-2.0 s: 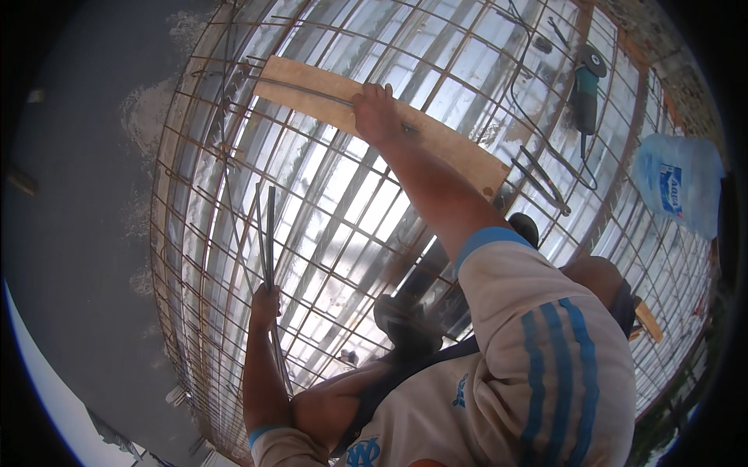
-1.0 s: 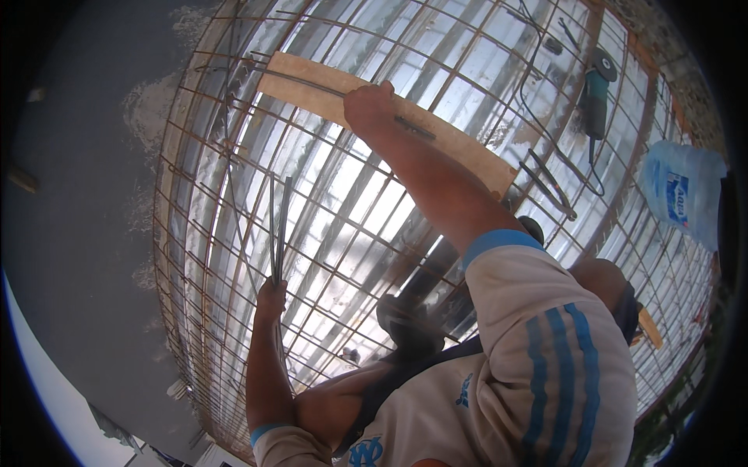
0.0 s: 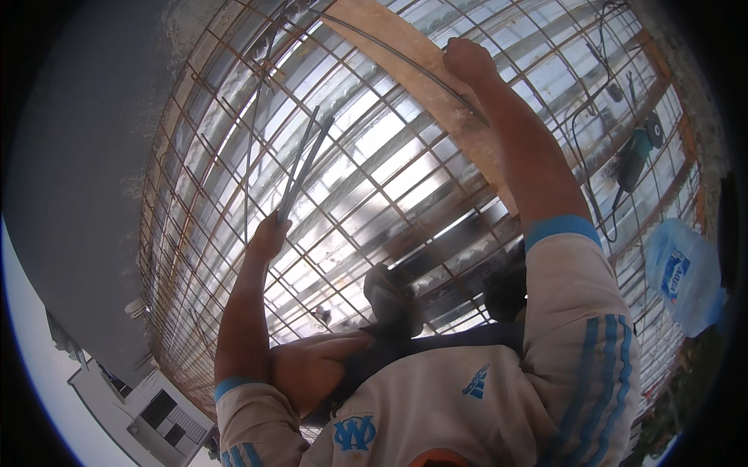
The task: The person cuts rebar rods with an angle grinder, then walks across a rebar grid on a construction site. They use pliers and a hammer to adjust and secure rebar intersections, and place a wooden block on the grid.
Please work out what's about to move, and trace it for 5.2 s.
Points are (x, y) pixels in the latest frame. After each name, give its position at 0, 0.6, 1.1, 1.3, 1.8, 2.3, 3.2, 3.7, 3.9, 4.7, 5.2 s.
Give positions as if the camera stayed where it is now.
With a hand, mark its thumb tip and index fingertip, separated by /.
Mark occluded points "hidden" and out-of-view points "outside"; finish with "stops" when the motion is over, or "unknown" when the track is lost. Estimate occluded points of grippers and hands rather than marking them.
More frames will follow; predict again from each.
bundle of short rebar rods: (278, 222) (286, 226) (285, 219) (280, 216) (226, 162) (217, 170) (268, 219) (231, 191) (240, 195) (337, 237) (376, 273)
single short rebar rod: (409, 61) (409, 61) (409, 61) (362, 131) (283, 132) (222, 162) hidden hidden hidden hidden hidden
left hand: (288, 222)/(283, 224) (294, 223)/(290, 226) (290, 226)/(287, 229) (286, 223)/(284, 225) (236, 162)/(242, 172) (208, 165)/(226, 152) (279, 224)/(278, 223) (243, 179)/(252, 161) (249, 179)/(259, 171) (275, 222)/(282, 223) (320, 258)/(326, 255)
right hand: (452, 53)/(452, 53) (393, 98)/(405, 74) (377, 160)/(388, 153) (378, 145)/(380, 148) (288, 159)/(284, 151) (261, 208)/(281, 186) (300, 210)/(305, 203) (305, 207)/(316, 204) (311, 220)/(328, 213) (337, 250)/(345, 240) (387, 280)/(393, 275)

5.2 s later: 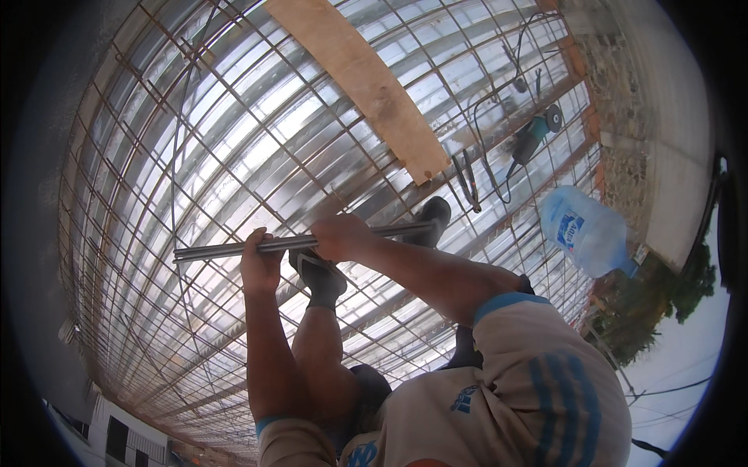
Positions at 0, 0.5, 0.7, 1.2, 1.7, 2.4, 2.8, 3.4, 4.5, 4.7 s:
bundle of short rebar rods: (310, 241) (343, 290) (314, 296) (286, 303) (292, 341) (292, 405) (280, 438) (284, 444) (378, 443) (381, 424)
long metal pliers: (466, 180) (466, 180) (466, 180) (469, 179) (496, 213) (420, 256) (450, 278) (387, 100) (122, 345) (133, 356)
left hand: (258, 233)/(262, 230) (344, 294)/(332, 291) (319, 301)/(309, 301) (295, 319)/(284, 323) (303, 356)/(293, 360) (314, 423)/(313, 425) (301, 443)/(305, 451) (314, 457)/(319, 456) (396, 449)/(399, 440) (404, 428)/(403, 422)
right hand: (321, 246)/(324, 241) (369, 285)/(365, 279) (377, 246)/(376, 220) (466, 197)/(478, 186) (493, 221)/(498, 218) (447, 301)/(430, 271) (460, 349)/(496, 315) (434, 155)/(446, 157) (131, 367)/(128, 353) (141, 376)/(138, 364)

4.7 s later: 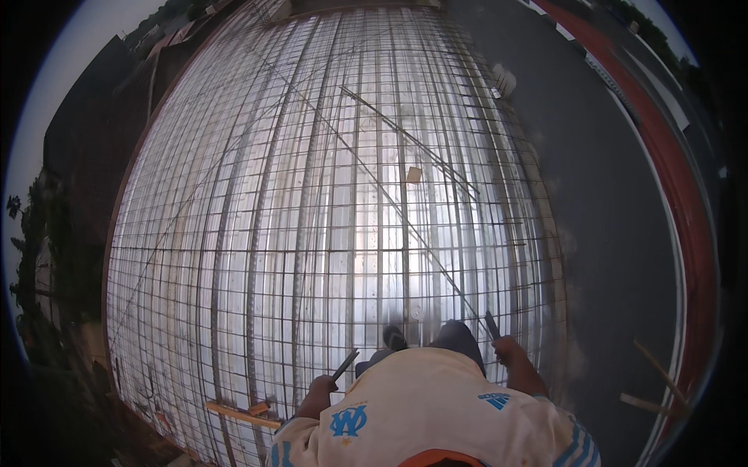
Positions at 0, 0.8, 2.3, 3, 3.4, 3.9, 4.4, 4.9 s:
bundle of short rebar rods: (338, 374) (334, 339) (268, 294) (242, 259) (244, 257) (199, 247) (178, 236) (167, 214)
long metal pliers: (496, 333) (456, 215) hidden (243, 122) (244, 127) (245, 132) (204, 128) (172, 127)
left hand: (338, 393)/(332, 387) (344, 351)/(339, 361) (279, 293)/(286, 303) (251, 253)/(258, 262) (254, 253)/(258, 260) (204, 241)/(207, 249) (181, 230)/(187, 238) (170, 206)/(176, 211)
right hand: (493, 345)/(495, 349) (458, 226)/(461, 229) (349, 177)/(353, 176) (260, 128)/(260, 126) (272, 145)/(274, 146) (263, 136)/(265, 136) (232, 137)/(234, 137) (184, 130)/(185, 130)

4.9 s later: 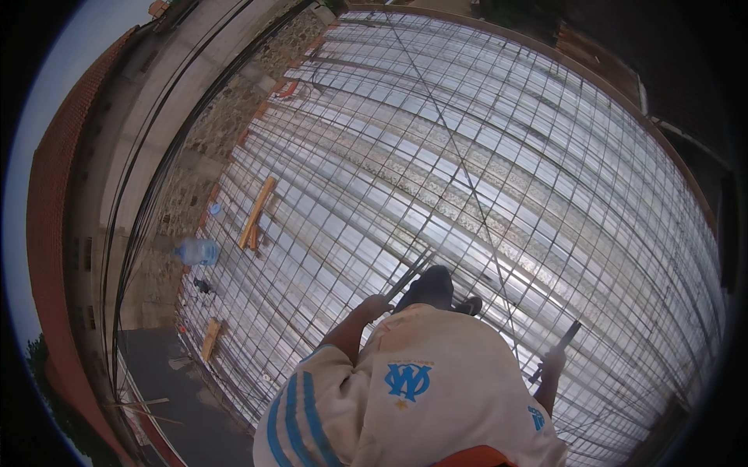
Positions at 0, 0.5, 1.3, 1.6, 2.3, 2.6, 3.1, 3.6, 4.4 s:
bundle of short rebar rods: (395, 290) (421, 244) (527, 156) (576, 144) (616, 113) (608, 101) hidden hidden (577, 120)
long metal pliers: (557, 350) (581, 307) (608, 232) (629, 154) (615, 108) (602, 101) hidden hidden (568, 109)
left hand: (393, 307)/(384, 310) (418, 257)/(407, 260) (530, 165)/(517, 167) (577, 140)/(562, 149) (622, 113)/(618, 122) (612, 105)/(608, 105) (568, 95)/(564, 94) (563, 100)/(559, 100) (569, 118)/(567, 119)
right hand: (553, 347)/(552, 348) (528, 342)/(525, 344) (605, 229)/(607, 228) (621, 156)/(623, 147) (623, 100)/(623, 100) (649, 99)/(651, 101) (630, 17)/(630, 16) (647, 25)/(646, 25) (589, 268)/(582, 274)

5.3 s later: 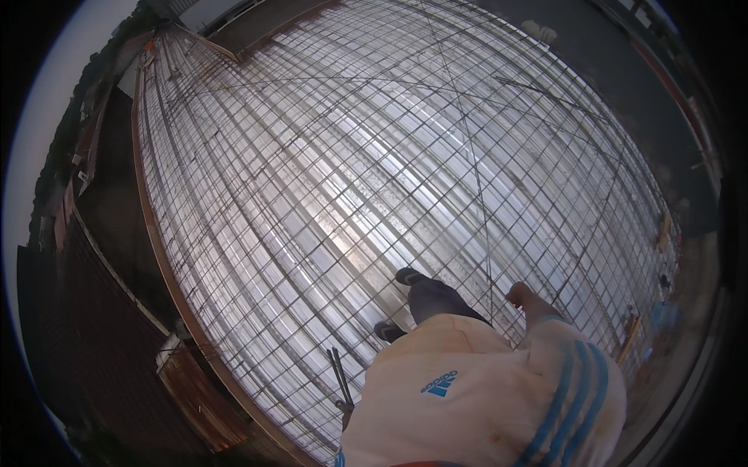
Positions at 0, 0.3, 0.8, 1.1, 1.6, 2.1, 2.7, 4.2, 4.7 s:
bundle of short rebar rods: (346, 391) (337, 374) (369, 352) (388, 333) (403, 289) (420, 203) (459, 150) (563, 92) (588, 117)
long metal pliers: (346, 409) (341, 391) (377, 376) (391, 361) (399, 312) (411, 220) (454, 158) (578, 96) (602, 112)
left hand: (358, 405)/(356, 398) (351, 392)/(347, 392) (381, 368)/(379, 375) (405, 357)/(398, 361) (414, 302)/(402, 310) (426, 216)/(418, 225) (464, 163)/(457, 163) (577, 96)/(576, 99) (599, 112)/(599, 116)
right hand: (511, 302)/(511, 301) (505, 307)/(505, 309) (557, 198)/(563, 192) (570, 157)/(573, 154) (569, 142)/(573, 137) (563, 198)/(566, 196) (568, 228)/(565, 233) (602, 119)/(602, 121) (581, 113)/(578, 111)

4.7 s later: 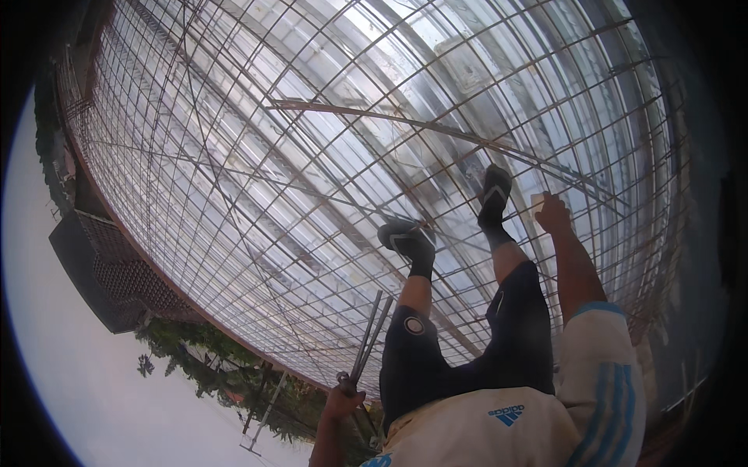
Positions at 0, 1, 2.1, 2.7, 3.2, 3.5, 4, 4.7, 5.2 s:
bundle of short rebar rods: (359, 365) (378, 371) (370, 358) (295, 354) (270, 346) (238, 328) (173, 298) (148, 274) (121, 249)
long metal pliers: (355, 404) (385, 403) (389, 374) (318, 371) (283, 361) (248, 342) (183, 313) (152, 288) (124, 261)
pair of long rusty rebar rods: (467, 137) (443, 162) (230, 277) (142, 263) (149, 245) (135, 236) (114, 223) (91, 205) (83, 186)
left hand: (363, 394)/(355, 393) (388, 392)/(382, 393) (385, 372)/(389, 369) (306, 366)/(313, 363) (275, 356)/(285, 356) (240, 336)/(250, 337) (179, 308)/(182, 306) (149, 284)/(153, 286) (121, 255)/(125, 257)
right hand: (540, 213)/(546, 195) (551, 231)/(562, 234) (461, 315)/(490, 313) (271, 304)/(291, 306) (200, 254)/(203, 249) (168, 239)/(170, 234) (141, 230)/(143, 226) (109, 210)/(111, 207) (100, 193)/(100, 191)

